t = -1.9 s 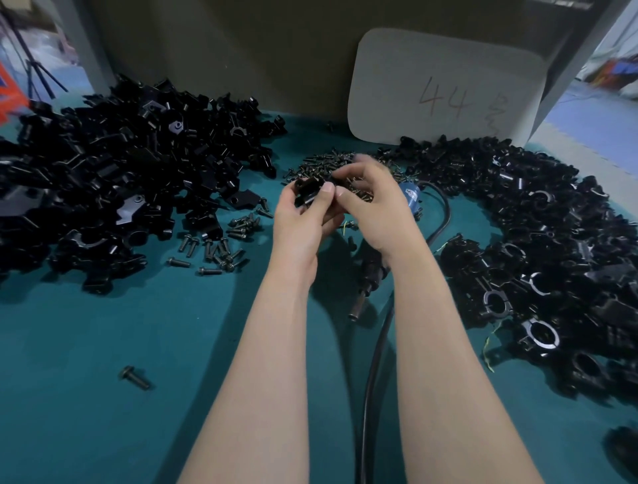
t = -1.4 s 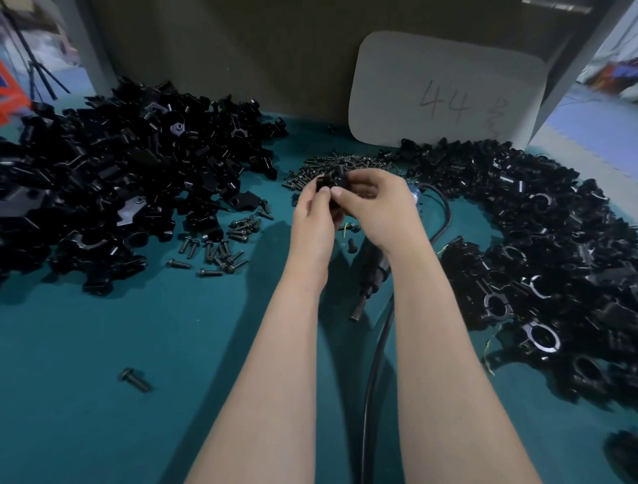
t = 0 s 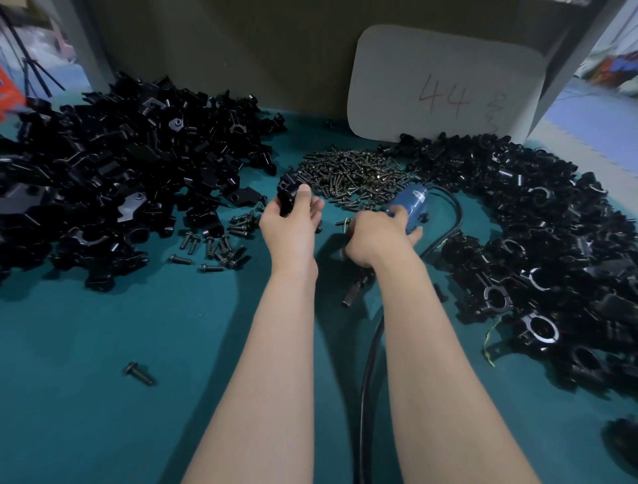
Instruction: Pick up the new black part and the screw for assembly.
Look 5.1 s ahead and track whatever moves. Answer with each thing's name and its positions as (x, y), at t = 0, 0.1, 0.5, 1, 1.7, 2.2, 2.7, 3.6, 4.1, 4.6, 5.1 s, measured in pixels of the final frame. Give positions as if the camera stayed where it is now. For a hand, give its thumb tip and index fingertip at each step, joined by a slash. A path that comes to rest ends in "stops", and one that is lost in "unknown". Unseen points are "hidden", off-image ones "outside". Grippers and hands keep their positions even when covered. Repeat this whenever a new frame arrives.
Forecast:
black ring clamp: (290, 191) (291, 191) (305, 193) (327, 197) (325, 195) (310, 198) (322, 201) (319, 202) (322, 202) (311, 201) (296, 204)
small metal screw: hidden hidden hidden hidden hidden (351, 186) (334, 189) (323, 193) (325, 192) hidden hidden
left hand: (302, 187)/(304, 194) (303, 187)/(305, 195) (322, 188)/(319, 192) (338, 203)/(316, 178) (340, 189)/(317, 176) (326, 183)/(312, 190) (338, 186)/(327, 199) (319, 200)/(313, 209) (334, 190)/(307, 196) (326, 189)/(320, 201) (297, 187)/(300, 192)
right hand: (354, 248)/(352, 238) (365, 249)/(352, 238) (372, 178)/(354, 176) (325, 190)/(336, 199) (323, 193)/(343, 211) (353, 171)/(354, 171) (341, 179)/(337, 177) (328, 177)/(330, 185) (335, 178)/(336, 184) (357, 163)/(348, 183) (340, 228)/(334, 212)

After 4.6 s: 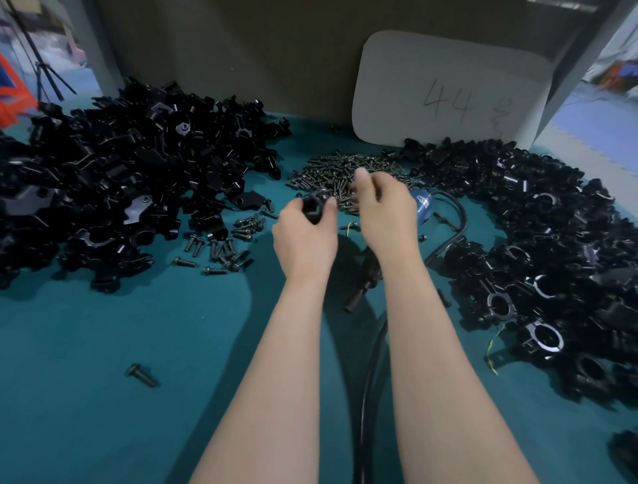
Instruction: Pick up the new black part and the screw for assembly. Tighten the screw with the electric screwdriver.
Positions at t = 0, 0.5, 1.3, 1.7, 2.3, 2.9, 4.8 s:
black ring clamp: (314, 206) (299, 208) (292, 201) (294, 202) (286, 202) (288, 202) (305, 212)
blue electric screwdriver: (420, 210) (420, 210) (420, 210) (420, 210) (420, 210) (420, 210) (436, 200)
left hand: (330, 194)/(323, 205) (301, 192)/(304, 197) (304, 190)/(304, 199) (313, 188)/(313, 195) (303, 189)/(306, 201) (304, 186)/(305, 196) (314, 211)/(300, 223)
right hand: (360, 168)/(351, 188) (343, 232)/(337, 217) (324, 205)/(321, 202) (329, 206)/(321, 204) (311, 198)/(315, 205) (324, 201)/(316, 197) (481, 157)/(462, 176)

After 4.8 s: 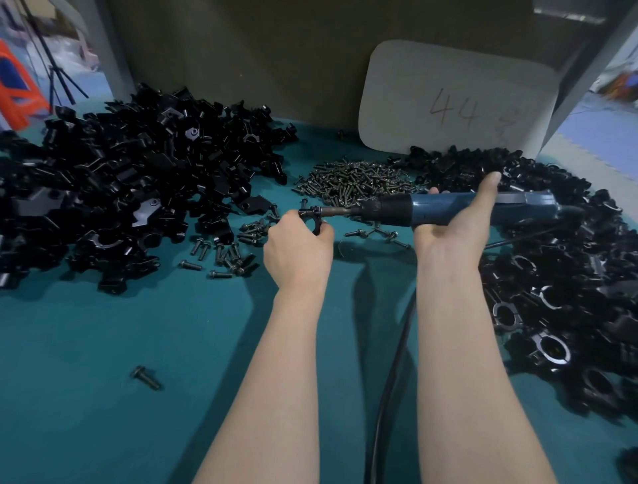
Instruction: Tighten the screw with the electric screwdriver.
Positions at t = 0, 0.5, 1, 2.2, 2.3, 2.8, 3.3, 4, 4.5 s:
black ring clamp: (311, 218) (310, 219) (308, 217) (307, 219) (307, 219) (308, 223) (301, 222) (288, 209) (283, 209)
blue electric screwdriver: (444, 210) (442, 208) (441, 207) (442, 204) (442, 203) (441, 196) (445, 195) (437, 192) (447, 176)
left hand: (320, 217)/(305, 229) (318, 220)/(307, 229) (315, 220)/(301, 229) (318, 221)/(304, 229) (318, 221)/(304, 229) (319, 225)/(303, 235) (312, 228)/(307, 241) (302, 196)/(285, 204) (293, 193)/(281, 204)

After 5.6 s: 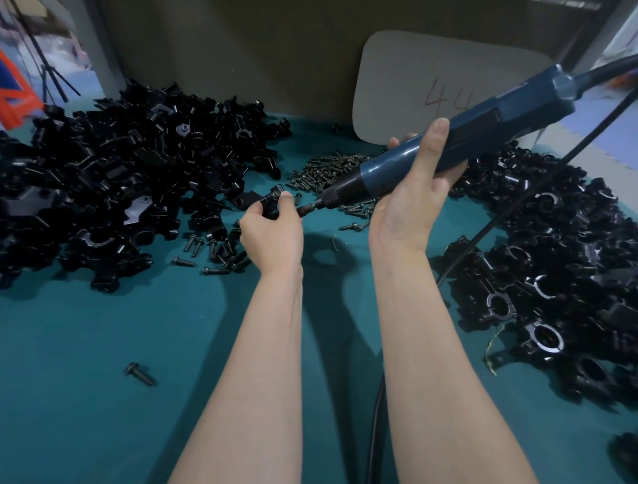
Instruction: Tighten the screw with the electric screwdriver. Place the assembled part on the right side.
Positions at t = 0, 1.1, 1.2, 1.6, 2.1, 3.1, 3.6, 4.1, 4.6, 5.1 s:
black ring clamp: (272, 204) (301, 207) (303, 205) (322, 207) (444, 202) (588, 208) hidden hidden hidden hidden
blue electric screwdriver: (429, 154) (436, 164) (425, 194) (413, 216) (414, 222) (416, 233) stops
black clamp half with mount: hidden hidden hidden hidden hidden hidden hidden (277, 169) (423, 172) (446, 176)
left hand: (282, 189)/(280, 200) (312, 204)/(288, 203) (315, 204)/(293, 197) (331, 207)/(326, 182) (453, 215)/(445, 182) (543, 227)/(550, 214) (229, 188)/(230, 175) (259, 168)/(243, 150) (434, 175)/(433, 161) (465, 171)/(463, 172)
right hand: (431, 130)/(448, 129) (449, 104)/(441, 125) (396, 173)/(456, 151) (398, 216)/(416, 192) (464, 185)/(452, 193) (618, 227)/(614, 209) (263, 184)/(262, 170) (289, 156)/(293, 156) (489, 189)/(491, 180) (476, 209)/(493, 211)

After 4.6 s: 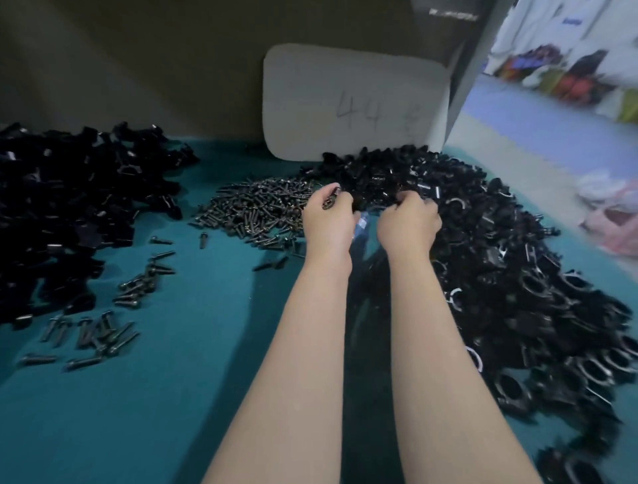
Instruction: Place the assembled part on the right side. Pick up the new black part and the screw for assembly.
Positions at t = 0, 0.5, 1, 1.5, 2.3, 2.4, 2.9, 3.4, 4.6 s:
black clamp half with mount: (332, 198) (357, 198) (356, 204) (339, 205) (246, 229) (232, 246) (219, 241) (205, 244) (242, 242)
black curved clamp half: hidden hidden hidden hidden (293, 213) (275, 225) (278, 233) (256, 228) (249, 231)
left hand: (343, 199)/(341, 185) (374, 191)/(372, 194) (373, 197)/(355, 202) (348, 197)/(318, 179) (246, 234)/(247, 218) (228, 236)/(233, 228) (226, 240)/(227, 226) (215, 244)/(209, 230) (260, 235)/(259, 229)
right hand: (400, 206)/(402, 195) (395, 222)/(413, 220) (395, 221)/(407, 222) (395, 230)/(405, 227) (298, 214)/(301, 196) (278, 217)/(285, 201) (266, 228)/(265, 216) (268, 231)/(268, 209) (258, 223)/(250, 208)

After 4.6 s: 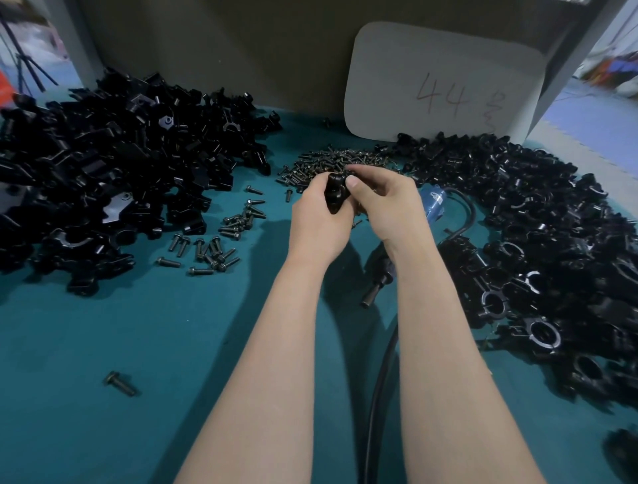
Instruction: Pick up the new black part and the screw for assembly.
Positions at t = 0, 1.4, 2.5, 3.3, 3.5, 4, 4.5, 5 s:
black clamp half with mount: (333, 195) (312, 198) (314, 202) (325, 199) (319, 200) (308, 196) (311, 192) (304, 187)
black curved clamp half: (341, 186) (321, 193) (322, 199) (333, 197) (328, 197) (301, 188) (298, 184) (313, 180)
small metal screw: hidden (332, 181) (321, 190) (331, 189) (331, 190) hidden hidden hidden
left hand: (351, 190)/(349, 186) (328, 190)/(321, 194) (331, 185)/(324, 213) (341, 194)/(328, 206) (338, 195)/(333, 204) (315, 183)/(317, 191) (315, 180)/(315, 181) (326, 181)/(326, 181)
right hand: (352, 179)/(345, 165) (341, 177)/(338, 178) (323, 174)/(330, 189) (338, 177)/(344, 190) (347, 169)/(348, 198) (370, 238)/(359, 225) (334, 183)/(339, 181) (336, 192)/(335, 192)

